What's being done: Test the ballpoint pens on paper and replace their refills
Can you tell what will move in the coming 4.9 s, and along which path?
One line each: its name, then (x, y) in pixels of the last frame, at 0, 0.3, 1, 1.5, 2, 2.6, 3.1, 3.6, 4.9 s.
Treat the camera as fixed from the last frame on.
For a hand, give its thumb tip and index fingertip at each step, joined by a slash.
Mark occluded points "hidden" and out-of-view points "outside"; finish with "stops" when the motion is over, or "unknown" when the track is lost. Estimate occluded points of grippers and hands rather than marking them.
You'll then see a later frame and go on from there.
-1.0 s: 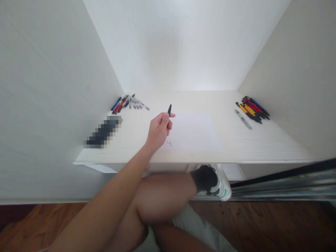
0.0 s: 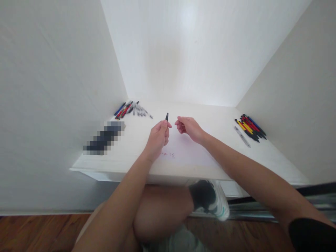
yellow ballpoint pen with black grip: (166, 123) (164, 120) (164, 128) (161, 127) (163, 129) (168, 123) (172, 125) (174, 126) (171, 124)
left hand: (169, 119)/(170, 128) (167, 116)/(167, 124) (164, 122)/(170, 124) (159, 122)/(160, 120) (161, 122)/(163, 124) (166, 121)/(167, 124) (175, 123)/(173, 125) (177, 126)/(175, 126) (176, 123)/(173, 122)
right hand: (178, 117)/(177, 125) (179, 120)/(178, 128) (174, 129)/(175, 135) (172, 137)/(169, 131) (171, 137)/(166, 132) (180, 119)/(176, 119) (181, 118)/(184, 116) (181, 119)/(184, 118) (181, 117)/(181, 117)

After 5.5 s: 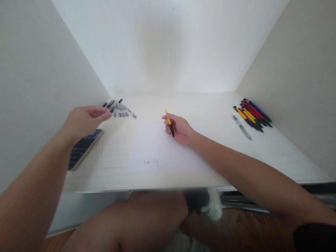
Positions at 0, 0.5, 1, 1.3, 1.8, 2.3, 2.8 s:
yellow ballpoint pen with black grip: (170, 122) (172, 124) (171, 125) (169, 125) (163, 127) (164, 129) (163, 131)
black pen cap with clip: hidden hidden hidden (112, 109) (147, 125) (149, 130) (148, 133)
left hand: (114, 116)/(110, 115) (107, 124)/(104, 121) (103, 122)/(101, 118) (115, 114)/(115, 110) (150, 129)/(148, 122) (152, 135)/(150, 128) (147, 134)/(145, 128)
right hand: (165, 115)/(166, 118) (165, 115)/(165, 120) (163, 118)/(165, 121) (161, 118)/(161, 123) (159, 127)/(159, 128) (161, 130)/(160, 132) (157, 134)/(157, 133)

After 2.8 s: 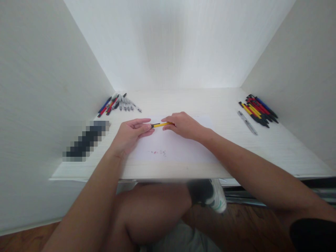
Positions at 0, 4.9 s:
yellow ballpoint pen with black grip: (168, 124) (188, 131)
black pen cap with clip: (154, 125) (199, 122)
right hand: (162, 127)/(162, 126) (174, 139)/(177, 143)

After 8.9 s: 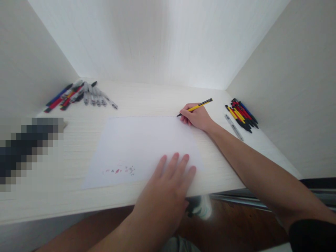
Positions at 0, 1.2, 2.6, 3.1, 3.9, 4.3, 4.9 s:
yellow ballpoint pen with black grip: (194, 108) (195, 107) (206, 101) (205, 98) (178, 129) (177, 138) (178, 137)
black pen cap with clip: (206, 102) (207, 100) (220, 91) (208, 90) (171, 137) (168, 150) (170, 148)
left hand: (190, 200)/(195, 169) (189, 199)/(194, 168) (190, 199)/(195, 169) (196, 200)/(198, 164) (176, 149)/(162, 139) (173, 149)/(165, 160) (174, 148)/(167, 160)
right hand: (181, 112)/(182, 116) (181, 112)/(183, 116) (191, 100)/(193, 108) (210, 91)/(201, 108) (166, 131)/(181, 132) (165, 133)/(178, 137) (167, 133)/(178, 138)

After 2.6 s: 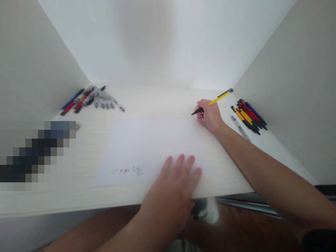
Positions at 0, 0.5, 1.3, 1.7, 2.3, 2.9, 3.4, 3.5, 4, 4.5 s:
yellow ballpoint pen with black grip: (212, 103) (211, 100) (184, 131) (182, 140) (184, 139) (192, 139) (205, 121) (211, 113) (202, 119) (205, 118)
black pen cap with clip: (226, 92) (214, 92) (176, 140) (174, 152) (176, 150) (180, 153) (178, 160) (179, 164) (177, 160) (175, 160)
left hand: (196, 201)/(201, 171) (203, 202)/(204, 166) (182, 151)/(169, 141) (179, 150)/(171, 161) (180, 150)/(173, 161) (183, 153)/(177, 175) (181, 164)/(175, 182) (179, 164)/(173, 184) (178, 160)/(175, 161) (175, 162)/(176, 154)
right hand: (197, 102)/(198, 110) (216, 93)/(207, 110) (172, 133)/(186, 133) (171, 135)/(183, 139) (173, 135)/(184, 140) (181, 126)/(195, 137) (191, 114)/(204, 124) (196, 108)/(207, 120) (189, 114)/(200, 125) (193, 108)/(203, 123)

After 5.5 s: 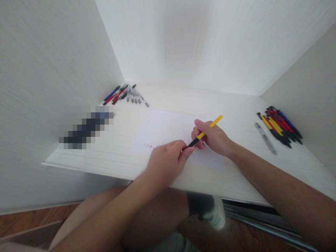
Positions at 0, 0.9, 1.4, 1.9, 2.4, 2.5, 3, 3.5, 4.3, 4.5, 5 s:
yellow ballpoint pen with black grip: (205, 132) (202, 134) (207, 134) (208, 134) (203, 133) (199, 132) (198, 131) (197, 132) (197, 130) (195, 132) (192, 127)
left hand: (189, 147)/(183, 155) (187, 142)/(181, 152) (186, 137)/(187, 157) (188, 135)/(177, 157) (183, 136)/(176, 156) (185, 141)/(178, 155) (182, 139)/(173, 155) (178, 136)/(168, 155) (177, 133)/(175, 154) (175, 131)/(174, 153) (172, 131)/(174, 147)
right hand: (194, 119)/(198, 144) (192, 126)/(209, 150) (191, 126)/(211, 147) (192, 128)/(210, 148) (193, 124)/(208, 144) (197, 116)/(211, 139) (195, 118)/(212, 137) (195, 120)/(210, 139) (195, 118)/(210, 138) (193, 120)/(209, 138) (197, 115)/(205, 134)

